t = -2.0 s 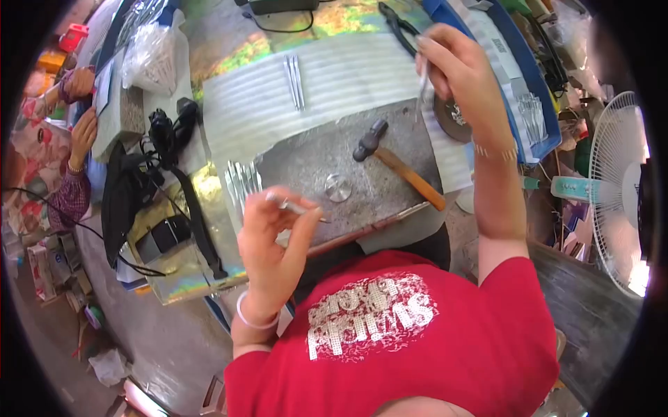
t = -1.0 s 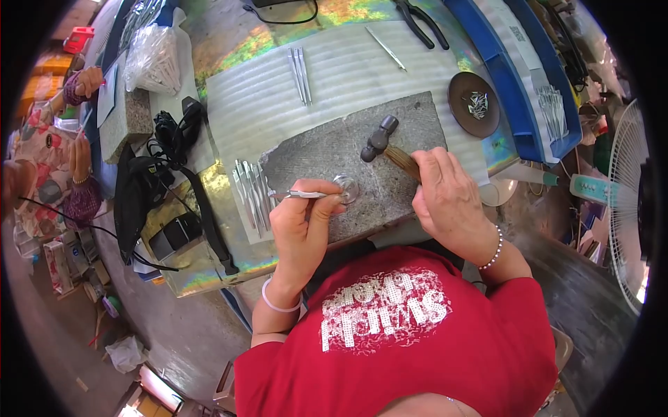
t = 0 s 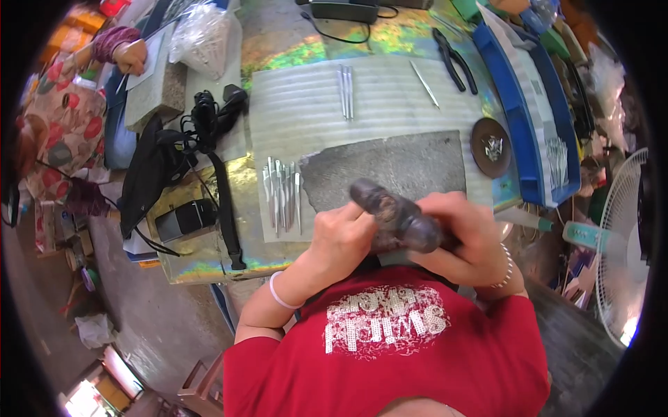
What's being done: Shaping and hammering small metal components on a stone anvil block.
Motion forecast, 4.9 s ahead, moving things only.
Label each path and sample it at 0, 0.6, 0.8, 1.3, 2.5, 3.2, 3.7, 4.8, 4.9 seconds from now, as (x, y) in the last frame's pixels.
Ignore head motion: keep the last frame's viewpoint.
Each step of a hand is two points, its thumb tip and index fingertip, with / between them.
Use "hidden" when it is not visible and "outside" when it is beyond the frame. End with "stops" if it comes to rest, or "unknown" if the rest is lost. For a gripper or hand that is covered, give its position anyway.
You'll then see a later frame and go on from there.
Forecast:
ball-peen hammer with wooden handle: (412, 224) (448, 253) (446, 257) (472, 216) (429, 187) stops
slim silver metal compass leg: (378, 223) (384, 219) (383, 219) (324, 195) (336, 174) (375, 221) (395, 228) (382, 250) (384, 251)
slim silver metal compass leg with screw: (425, 83) (425, 83) (425, 83) (425, 83) (437, 79) (401, 225) (403, 228) (387, 251) (388, 252)
left hand: (371, 234)/(376, 213) (378, 216)/(383, 208) (377, 215)/(384, 210) (365, 211)/(367, 209) (346, 178)/(346, 162) (376, 232)/(380, 217) (386, 245)/(383, 231) (395, 242)/(378, 245) (397, 240)/(379, 245)
right hand: (412, 250)/(409, 217) (460, 273)/(454, 242) (464, 281)/(459, 237) (470, 238)/(474, 195) (429, 68)/(430, 62) (398, 225)/(395, 216) (391, 236)/(396, 225) (393, 217)/(398, 225) (393, 212)/(398, 221)

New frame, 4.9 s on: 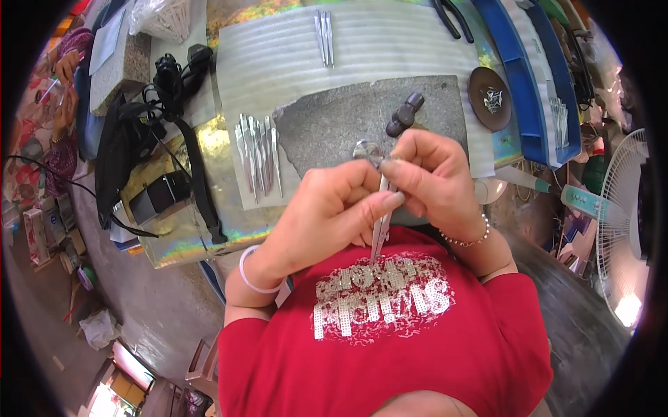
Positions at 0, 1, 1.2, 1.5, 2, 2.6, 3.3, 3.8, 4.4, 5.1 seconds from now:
slim silver metal compass leg: (380, 212) (414, 218) (418, 220) (424, 227) (421, 233) (402, 208) (432, 201) (443, 223) (424, 211) (408, 202)
slim silver metal compass leg with screw: (386, 213) (415, 221) (423, 224) (429, 235) (427, 242) (407, 212) (437, 202) (449, 226) (430, 212) (414, 203)
left hand: (394, 199)/(373, 205) (438, 216)/(410, 209) (440, 220)/(413, 212) (448, 231)/(422, 223) (443, 233)/(417, 228) (420, 207)/(395, 203) (443, 205)/(420, 202) (462, 223)/(441, 220) (440, 206)/(428, 205) (413, 184)/(411, 185)
right hand: (389, 165)/(396, 176) (443, 162)/(439, 177) (446, 168)/(441, 179) (458, 184)/(451, 190) (452, 180)/(449, 191) (429, 156)/(426, 169) (464, 157)/(461, 168) (471, 179)/(468, 191) (436, 155)/(439, 171) (408, 139)/(415, 158)

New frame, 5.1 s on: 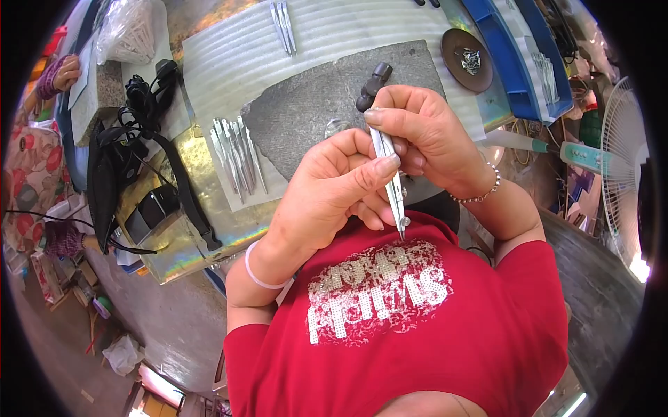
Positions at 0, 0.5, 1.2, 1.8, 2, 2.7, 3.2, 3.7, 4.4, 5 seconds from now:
ball-peen hammer with wooden handle: (384, 92) (384, 92) (384, 92) (413, 110) (416, 111) (380, 158) (449, 168) (450, 169) (413, 95) (406, 105)
slim silver metal compass leg: (386, 177) (277, 171) (282, 144) (295, 141) (303, 147) (334, 148) (357, 149) (354, 150) (245, 122) (320, 134)
slim silver metal compass leg with screw: (395, 177) (402, 21) (366, 9) stops
left hand: (387, 156)/(388, 159) (311, 177)/(287, 165) (315, 153)/(311, 139) (326, 145)/(324, 136) (327, 147)/(325, 139) (355, 164)/(354, 140) (343, 146)/(352, 135) (341, 146)/(351, 136) (261, 129)/(288, 127) (340, 148)/(344, 136)
right hand: (375, 111)/(387, 130) outside (413, 132)/(403, 89) (424, 140)/(416, 105) (424, 138)/(417, 106) (374, 177)/(366, 146) (462, 204)/(447, 134) (470, 212)/(456, 149) (428, 123)/(412, 80) (403, 145)/(389, 119)

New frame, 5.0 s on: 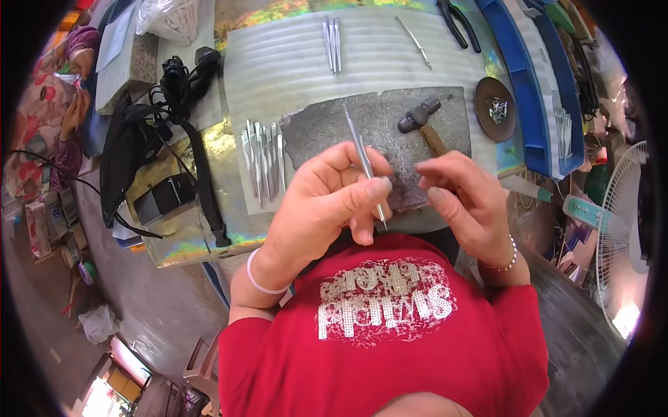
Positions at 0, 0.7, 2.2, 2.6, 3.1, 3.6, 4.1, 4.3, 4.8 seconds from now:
ball-peen hammer with wooden handle: (435, 143) (435, 143) (435, 143) (435, 143) (435, 143) (435, 143) (436, 147) (448, 154) (515, 122)
slim silver metal compass leg: (365, 165) (404, 175) (389, 225) (379, 204) (309, 44) (325, 44) stops
left hand: (381, 182)/(384, 170) (373, 183)/(398, 172) (390, 230)/(397, 233) (373, 240)/(394, 225) (321, 44)/(306, 41) (306, 48)/(292, 44) (249, 164)/(238, 141) (249, 158)/(238, 138) (214, 170)/(205, 154)
right hand: (432, 186)/(424, 161) (427, 199)/(446, 190) (389, 191)/(389, 197) (377, 180)/(374, 193) (398, 225)/(387, 228) (419, 216)/(414, 207) (447, 168)/(445, 129) (454, 175)/(456, 136) (507, 123)/(508, 119)

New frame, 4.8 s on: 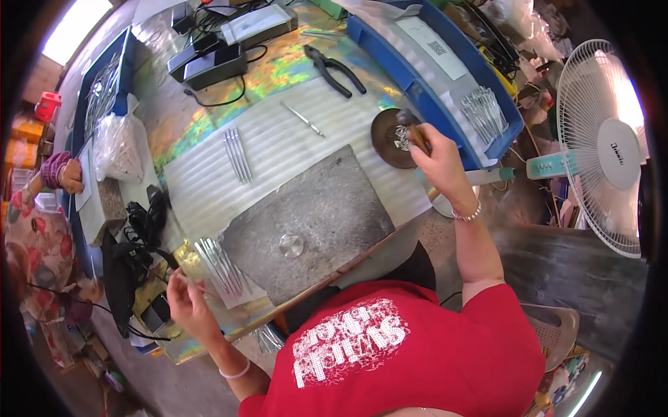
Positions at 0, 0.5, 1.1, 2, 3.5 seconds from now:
ball-peen hammer with wooden handle: (420, 140) (382, 125) (398, 166) (329, 255) (330, 228)
slim silver metal compass leg: (188, 281) (254, 290) (263, 289) (263, 274) (263, 265)
left hand: (190, 283)/(179, 272) (262, 283)/(257, 279) (271, 287)/(264, 281) (280, 284)/(290, 276) (284, 253)/(287, 251)
right hand: (412, 145)/(413, 140) (389, 136)/(393, 132) (388, 189)/(391, 189) (322, 287)/(311, 274) (332, 243)/(321, 224)

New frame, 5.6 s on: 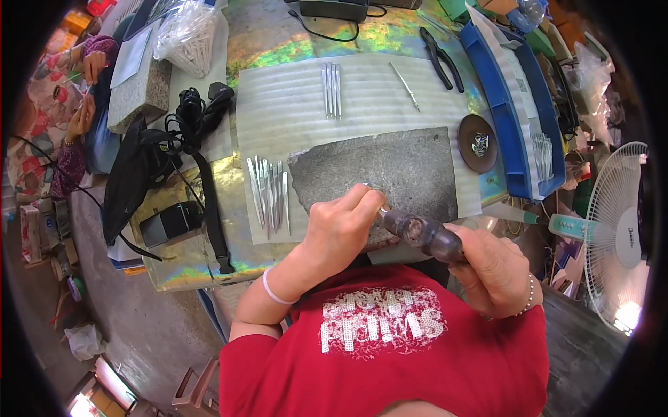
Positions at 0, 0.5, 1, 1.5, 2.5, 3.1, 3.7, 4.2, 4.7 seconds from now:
ball-peen hammer with wooden handle: (438, 244) (532, 305) (440, 191) (417, 180) stops
slim silver metal compass leg with screw: (405, 87) (405, 87) (405, 87) (404, 84) (394, 228) (397, 225) (390, 239) (396, 254) (399, 259)
slim silver metal compass leg: (380, 211) (384, 215) (313, 178) (317, 191) (378, 220) (390, 226) (385, 239) (392, 252) (394, 257)
left hand: (373, 215)/(376, 205) (369, 215)/(376, 205) (340, 186)/(352, 193) (347, 207)/(335, 173) (373, 234)/(376, 215) (378, 245)/(376, 235) (393, 233)/(384, 229) (409, 246)/(390, 242) (409, 259)/(392, 248)
right hand: (460, 267)/(460, 229) (484, 300)/(491, 263) (447, 214)/(446, 177) (420, 108)/(421, 94) (394, 229)/(392, 214) (386, 235)/(392, 223) (391, 192)/(397, 206) (409, 208)/(410, 219) (407, 216)/(410, 224)

